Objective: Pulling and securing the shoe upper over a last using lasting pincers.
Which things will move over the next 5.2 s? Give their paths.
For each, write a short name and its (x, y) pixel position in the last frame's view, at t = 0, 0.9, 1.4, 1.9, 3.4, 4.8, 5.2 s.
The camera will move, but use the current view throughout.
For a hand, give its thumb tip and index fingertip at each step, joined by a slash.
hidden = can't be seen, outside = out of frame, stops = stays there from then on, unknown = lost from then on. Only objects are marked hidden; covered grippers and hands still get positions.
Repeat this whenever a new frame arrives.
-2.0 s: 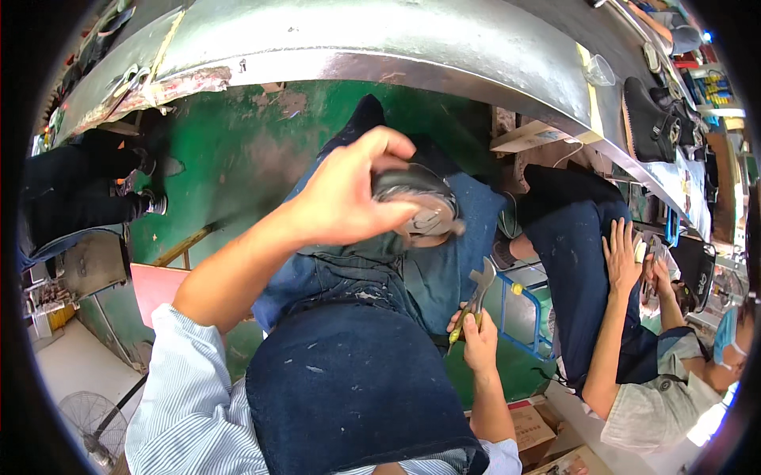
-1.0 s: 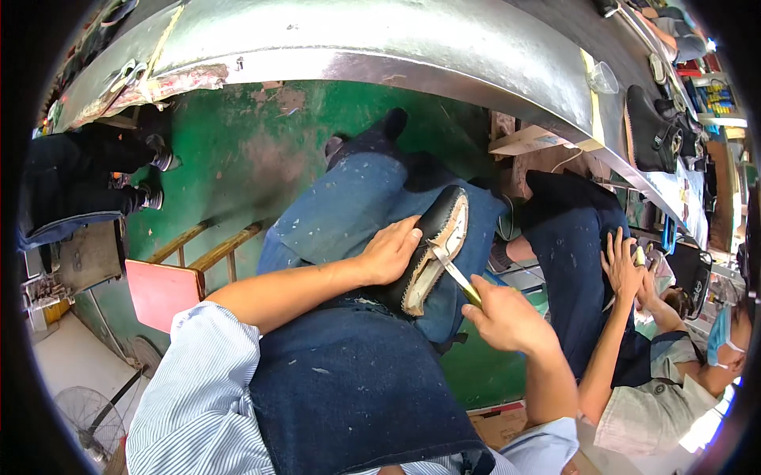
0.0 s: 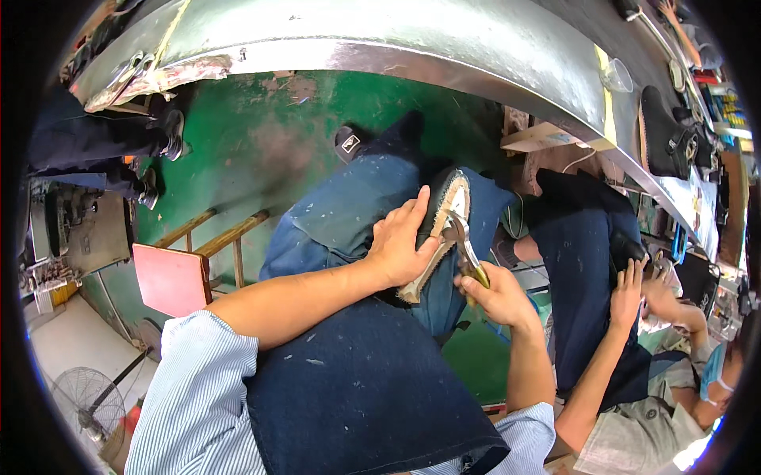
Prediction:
black ankle boot on a last: (438, 232) (434, 232) (441, 230) (441, 233) (423, 237) (420, 225) (421, 247)
lasting pincers with yellow handles: (466, 252) (466, 208) (479, 215) (460, 247) hidden (423, 298) (423, 298)
left hand: (431, 242)/(420, 189) (435, 238)/(456, 208) (439, 237)/(419, 188) (443, 248)/(416, 189) (411, 188)/(430, 200) (413, 182)/(424, 197) (415, 223)/(418, 205)
right hand: (461, 281)/(458, 277) (475, 223)/(477, 239) (474, 241)/(475, 246) (457, 265)/(468, 265) (467, 239)/(449, 209) (462, 195)/(427, 193) (442, 222)/(445, 212)

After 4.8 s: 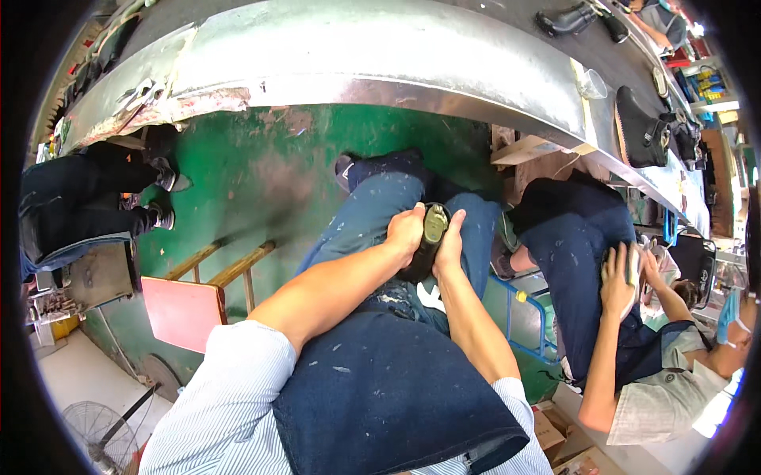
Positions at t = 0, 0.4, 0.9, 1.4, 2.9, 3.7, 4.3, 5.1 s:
black ankle boot on a last: (428, 241) (434, 259) (436, 252) (418, 247) (587, 33) stops
lasting pincers with yellow handles: (433, 300) (433, 300) (433, 300) (433, 300) hidden (428, 302) (430, 298) (441, 271)
black ankle boot on a last: hidden outside outside outside outside (315, 16) (301, 34) (398, 253)
black ankle boot on a last: hidden outside outside outside outside (259, 1) (259, 15) (259, 15)
left hand: (418, 202)/(429, 215) (427, 239)/(425, 223) (430, 278)/(423, 222) (408, 272)/(405, 216) outside (271, 72)/(253, 23) (351, 5)/outside (403, 232)/(412, 186)
right hand: (464, 210)/(431, 212) (450, 236)/(451, 227) (447, 238)/(453, 243) (458, 292)/(464, 270) (471, 266)/(470, 247) (431, 310)/(451, 292) (436, 322)/(449, 306) (436, 312)/(425, 290)

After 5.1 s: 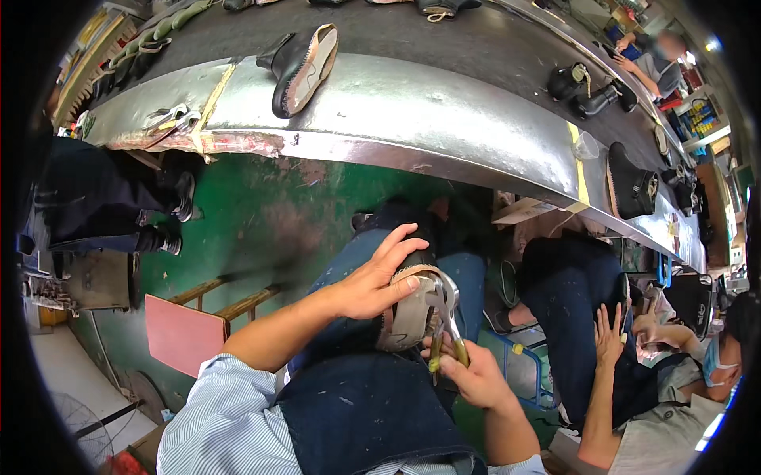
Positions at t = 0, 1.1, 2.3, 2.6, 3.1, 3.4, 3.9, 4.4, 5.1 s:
lasting pincers with yellow handles: (447, 321) (436, 265) (483, 351) (473, 334) (472, 309) (469, 336) (473, 330) (463, 310) (479, 322)
black ankle boot on a last: (410, 303) (405, 290) (435, 301) (452, 301) (455, 303) (458, 303) (455, 299) (447, 298) (447, 287)
left hand: (416, 285)/(425, 244) (399, 269)/(408, 229) (471, 284)/(463, 261) (439, 293)/(440, 279) (438, 293)/(444, 280) (433, 310)/(439, 302) (443, 326)/(444, 322) (432, 276)/(435, 273) (443, 286)/(432, 249)
right hand: (441, 357)/(431, 338) (440, 295)/(444, 293) (473, 357)/(469, 351) (465, 353)/(455, 346) (462, 329)/(457, 332) (469, 362)/(475, 342) (480, 359)/(488, 336) (469, 333)/(478, 334) (473, 344)/(465, 341)

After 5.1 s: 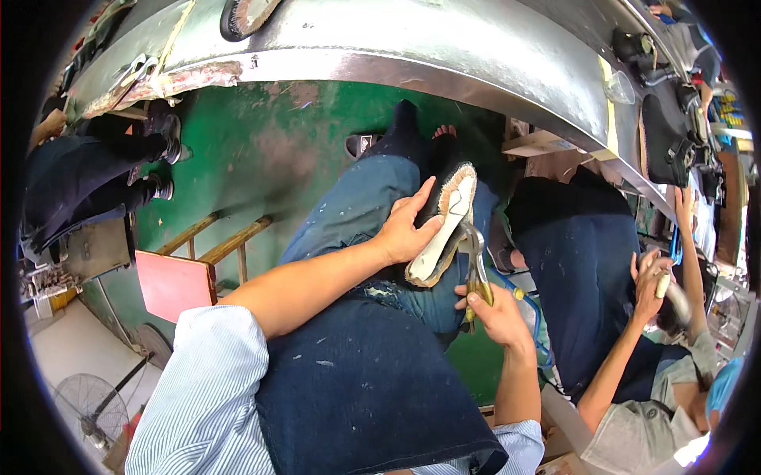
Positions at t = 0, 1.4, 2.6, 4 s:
lasting pincers with yellow handles: (476, 271) (472, 202) (477, 243) (450, 267)
left hand: (438, 223)/(428, 179) (440, 220)/(455, 197) (447, 221)/(440, 200) (424, 256)/(416, 197)
right hand: (467, 294)/(460, 288) (480, 224)/(482, 236) (472, 269)/(473, 278) (454, 278)/(456, 270)

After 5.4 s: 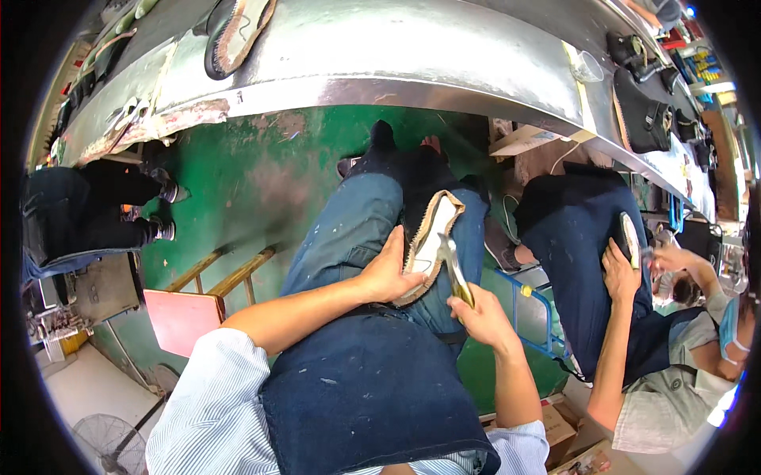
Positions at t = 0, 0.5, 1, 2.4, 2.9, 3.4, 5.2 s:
lasting pincers with yellow handles: (457, 272) (461, 270) (442, 271) (457, 206) (446, 248) (441, 259) (428, 267)
black ankle boot on a last: (426, 247) (434, 248) (425, 245) (423, 239) (425, 244) (425, 243) (402, 220)
left hand: (423, 277)/(396, 226) (429, 287)/(403, 229) (399, 232)/(395, 227) (428, 253)/(434, 225) (417, 259)/(395, 227) (419, 263)/(400, 227) (403, 208)/(389, 204)
right hand: (454, 299)/(455, 299) (486, 299)/(488, 279) (447, 301)/(454, 286) (458, 230)/(459, 236) (454, 263)/(467, 270) (450, 275)/(460, 283) (429, 289)/(420, 287)

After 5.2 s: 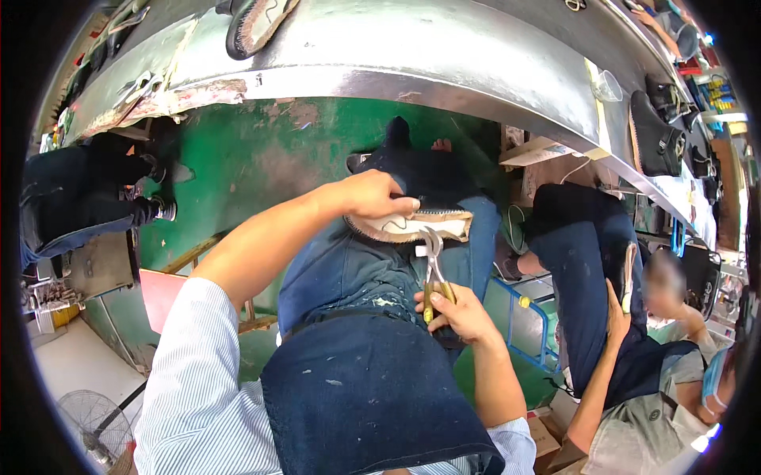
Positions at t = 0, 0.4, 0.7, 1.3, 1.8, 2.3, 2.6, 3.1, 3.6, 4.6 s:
lasting pincers with yellow handles: (433, 271) (426, 261) (436, 236) (430, 255) (426, 270) (451, 250) (482, 262) (521, 257) (466, 302) (512, 334)
black ankle boot on a last: (410, 221) (409, 214) (409, 211) (409, 212) (408, 228) (407, 226) (411, 221) (450, 227) (420, 232) (430, 250)
left hand: (413, 208)/(398, 203) (421, 195)/(399, 202) (419, 189)/(400, 200) (416, 195)/(395, 201) (410, 231)/(392, 201) (403, 232)/(393, 204) (402, 228)/(391, 198) (395, 178)/(414, 164) (428, 185)/(422, 193) (451, 208)/(425, 199)
right hand: (433, 293)/(423, 290) (432, 270)/(405, 271) (420, 254)/(414, 251) (431, 261)/(410, 265) (426, 299)/(427, 300) (443, 266)/(440, 259) (472, 265)/(464, 266) (444, 291)/(487, 250) (457, 327)/(464, 308) (531, 359)/(535, 346)

